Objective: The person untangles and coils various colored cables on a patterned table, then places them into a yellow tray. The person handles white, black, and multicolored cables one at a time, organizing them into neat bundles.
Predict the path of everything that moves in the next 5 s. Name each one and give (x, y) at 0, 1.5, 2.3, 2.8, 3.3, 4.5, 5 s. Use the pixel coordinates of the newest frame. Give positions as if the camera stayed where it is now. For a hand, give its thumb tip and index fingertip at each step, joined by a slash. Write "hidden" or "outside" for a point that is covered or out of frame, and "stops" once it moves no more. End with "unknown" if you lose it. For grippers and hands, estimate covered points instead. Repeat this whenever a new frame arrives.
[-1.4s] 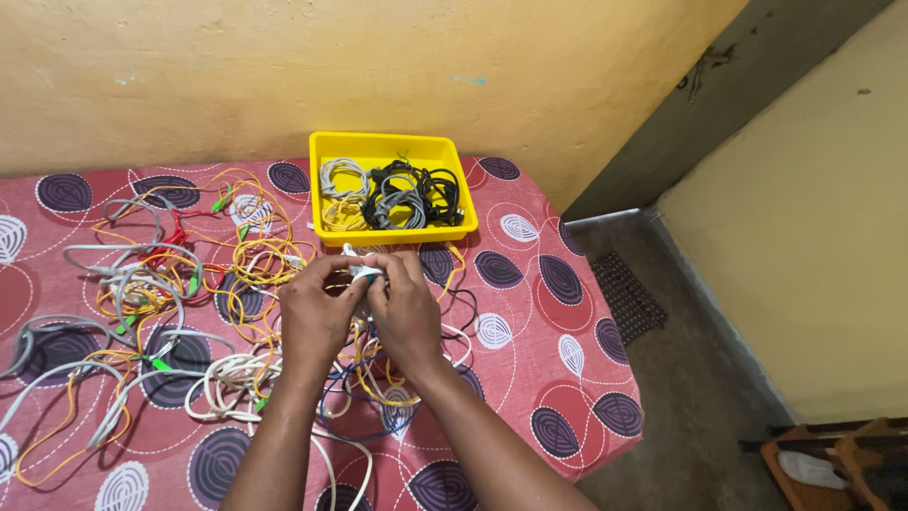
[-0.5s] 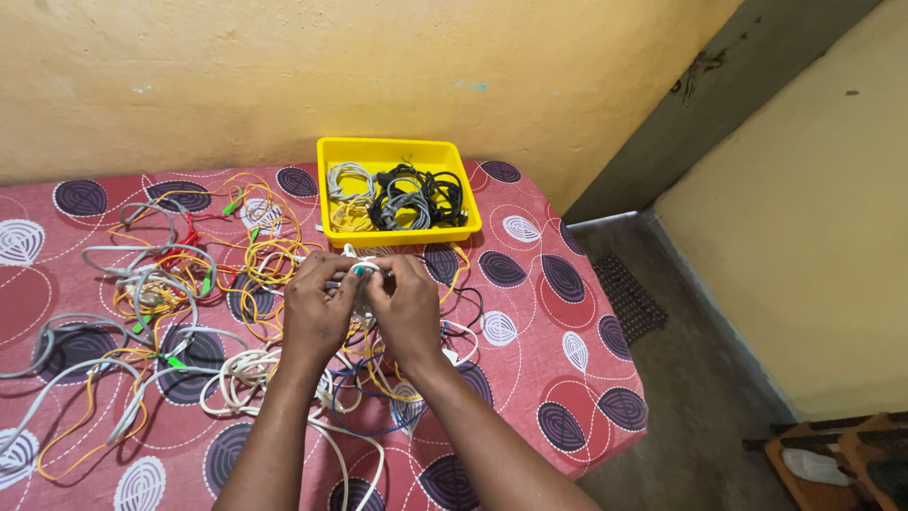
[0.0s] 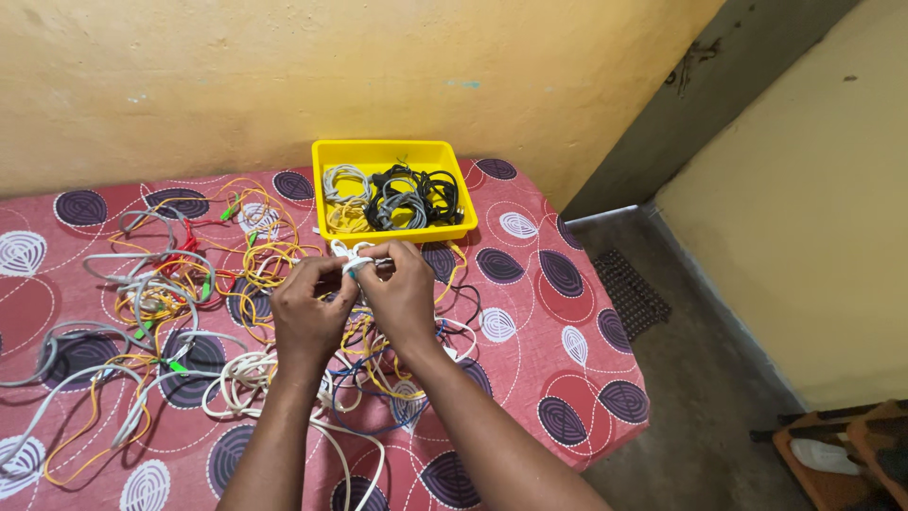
coiled white cable: (352, 265) (351, 300) (365, 296) (363, 313) (348, 323) (350, 323) (356, 331)
left hand: (351, 273)/(344, 261) (329, 271)/(350, 253) (354, 277)/(369, 284) (375, 305)/(380, 296) (369, 290)/(374, 282) (355, 302)/(361, 305) (349, 311)/(346, 301)
right hand: (365, 261)/(367, 256) (352, 274)/(343, 262) (368, 249)/(362, 242) (373, 242)/(366, 248) (330, 262)/(333, 275) (335, 246)/(319, 252) (341, 259)/(335, 270)

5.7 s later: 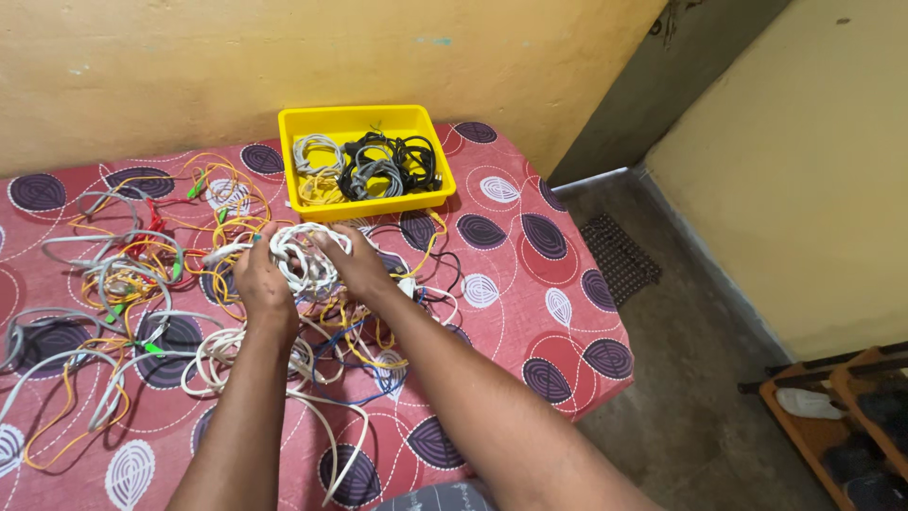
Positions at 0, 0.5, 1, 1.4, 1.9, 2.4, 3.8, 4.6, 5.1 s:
coiled white cable: (304, 257) (332, 208) (318, 170) (320, 164) (322, 167) (321, 159) (319, 156) stops
left hand: (262, 239)/(281, 228) (301, 190)/(304, 220) (305, 161)/(292, 184) (305, 159)/(289, 164) (320, 175)/(302, 167) (315, 166)/(301, 136) (310, 164)/(303, 136) (315, 168)/(307, 168) (309, 172)/(304, 172)
right hand: (319, 235)/(331, 228) (346, 205)/(370, 188) (333, 168)/(354, 143) (322, 165)/(342, 136) (332, 172)/(335, 142) (330, 166)/(334, 139) (334, 162)/(335, 150) stops

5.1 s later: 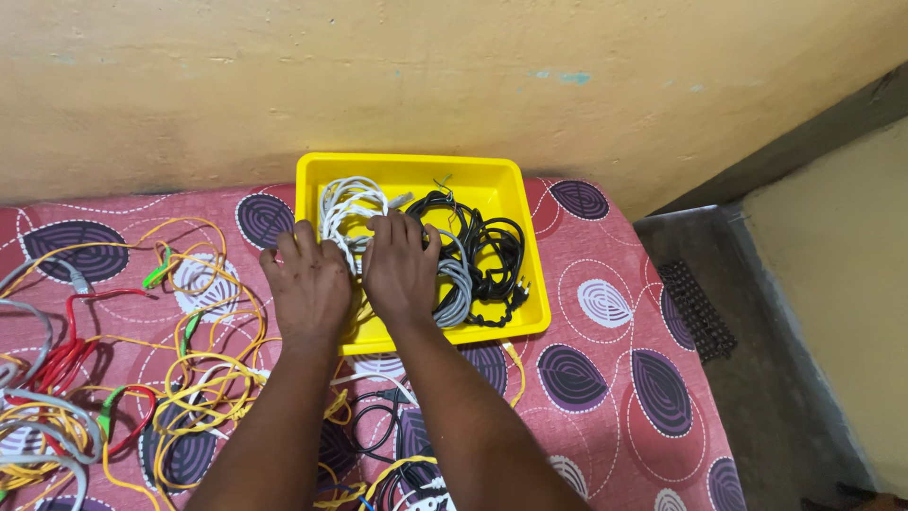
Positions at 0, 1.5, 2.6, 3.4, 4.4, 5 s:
coiled white cable: (349, 217) (352, 204) (347, 244) stops
left hand: (332, 262)/(324, 256) (348, 249)/(334, 205) (368, 370)/(367, 336) (360, 497)/(359, 441) (355, 470)/(351, 452) (359, 461)/(343, 446)
right hand: (369, 241)/(375, 224) (359, 247)/(360, 225) (377, 372)/(375, 357) (380, 485)/(376, 432) outside/(370, 431) (365, 506)/(367, 440)

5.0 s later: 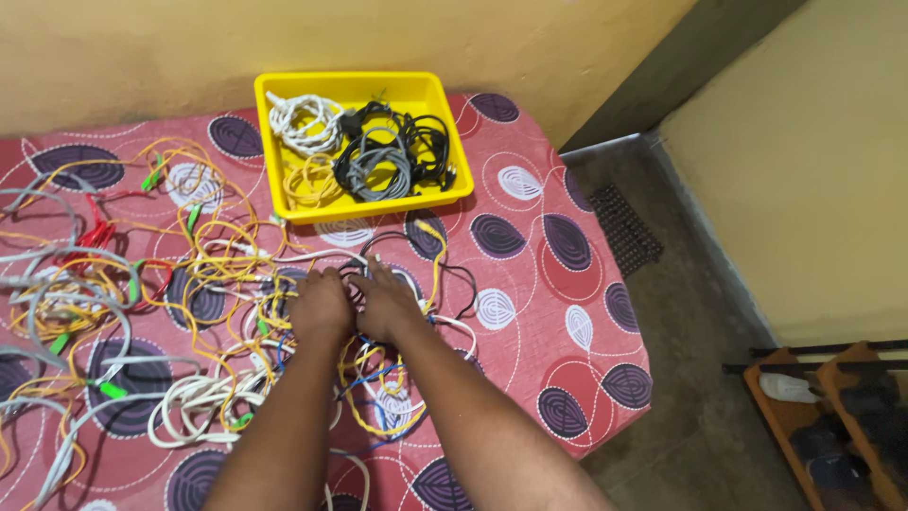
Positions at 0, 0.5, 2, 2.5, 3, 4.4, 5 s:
thin black cable: (362, 265) (356, 271) (337, 293) (214, 249) (311, 365) (292, 354) (304, 348)
left hand: (346, 288)/(333, 281) (348, 275)/(348, 265) (308, 241)/(356, 262) (13, 146)/(85, 131) (316, 273)/(336, 295) (302, 313)/(311, 338) (320, 310)/(309, 351)
right hand: (356, 315)/(350, 274) (366, 274)/(361, 267) (377, 265)/(362, 250) (355, 323)/(347, 339) (311, 342)/(328, 342) (317, 285)/(332, 309) (343, 254)/(325, 291)

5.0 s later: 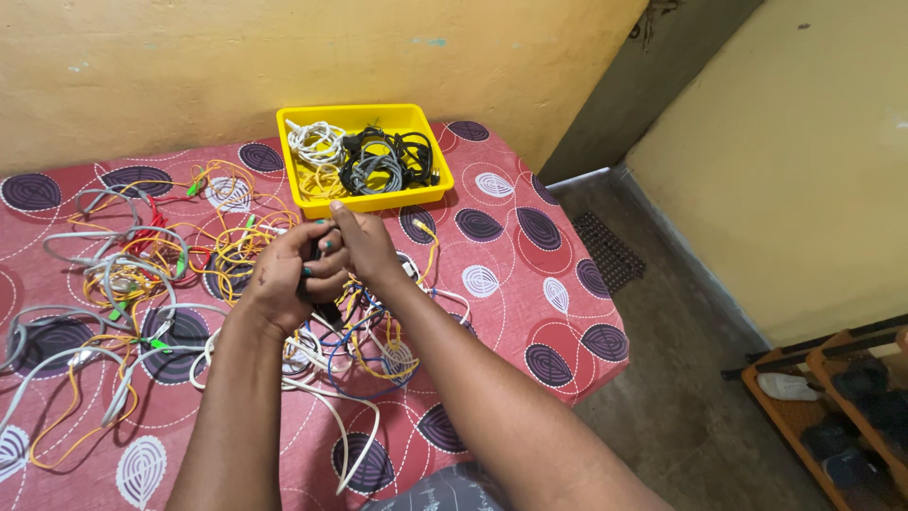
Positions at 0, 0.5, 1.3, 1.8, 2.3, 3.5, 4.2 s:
thin black cable: (315, 273) (297, 252) (275, 218) (260, 214) (304, 276) (297, 266) (306, 292)
left hand: (325, 222)/(318, 246) (250, 183)/(262, 202) (165, 136)/(201, 133) (169, 115)/(228, 113) (310, 242)/(327, 249) (287, 227)/(311, 234) (306, 234)/(301, 262)
right hand: (341, 205)/(329, 236) (321, 234)/(330, 275) (335, 246)/(347, 282) (351, 243)/(366, 276) (327, 241)/(348, 267) (346, 244)/(356, 259) (322, 252)/(305, 239)

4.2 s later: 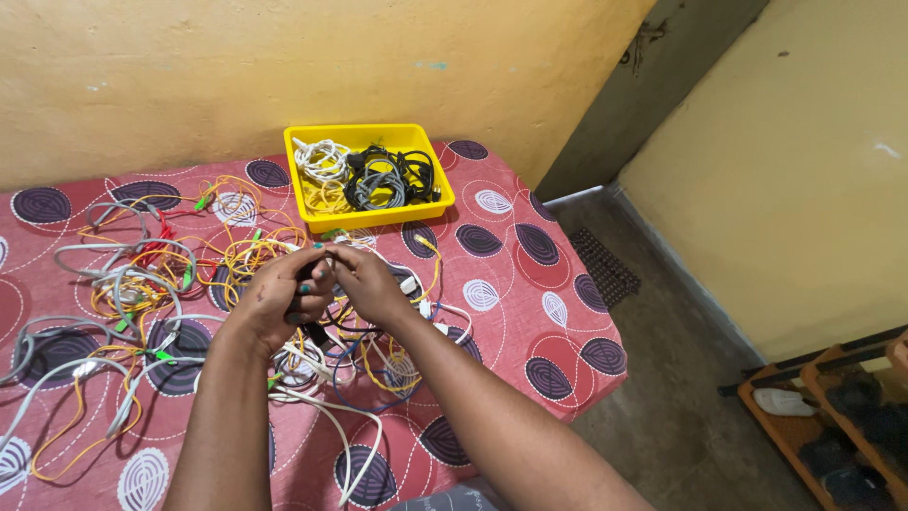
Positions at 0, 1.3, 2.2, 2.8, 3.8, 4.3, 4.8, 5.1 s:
thin black cable: (316, 305) (314, 295) (313, 273) (298, 270) (287, 277) (230, 268) (250, 300) (279, 303)
left hand: (318, 248)/(313, 276) (314, 249)/(326, 271) (276, 229)/(269, 266) (255, 225)/(280, 249) (239, 229)/(252, 228) (136, 217)/(156, 201) (242, 229)/(265, 230) (300, 248)/(312, 265)
right hand: (332, 266)/(315, 253) (349, 246)/(333, 236) (341, 252)/(327, 248) (343, 245)/(330, 243) (322, 283)/(313, 291) (323, 291)/(309, 303) (314, 302)/(293, 299) (298, 273)/(298, 261)

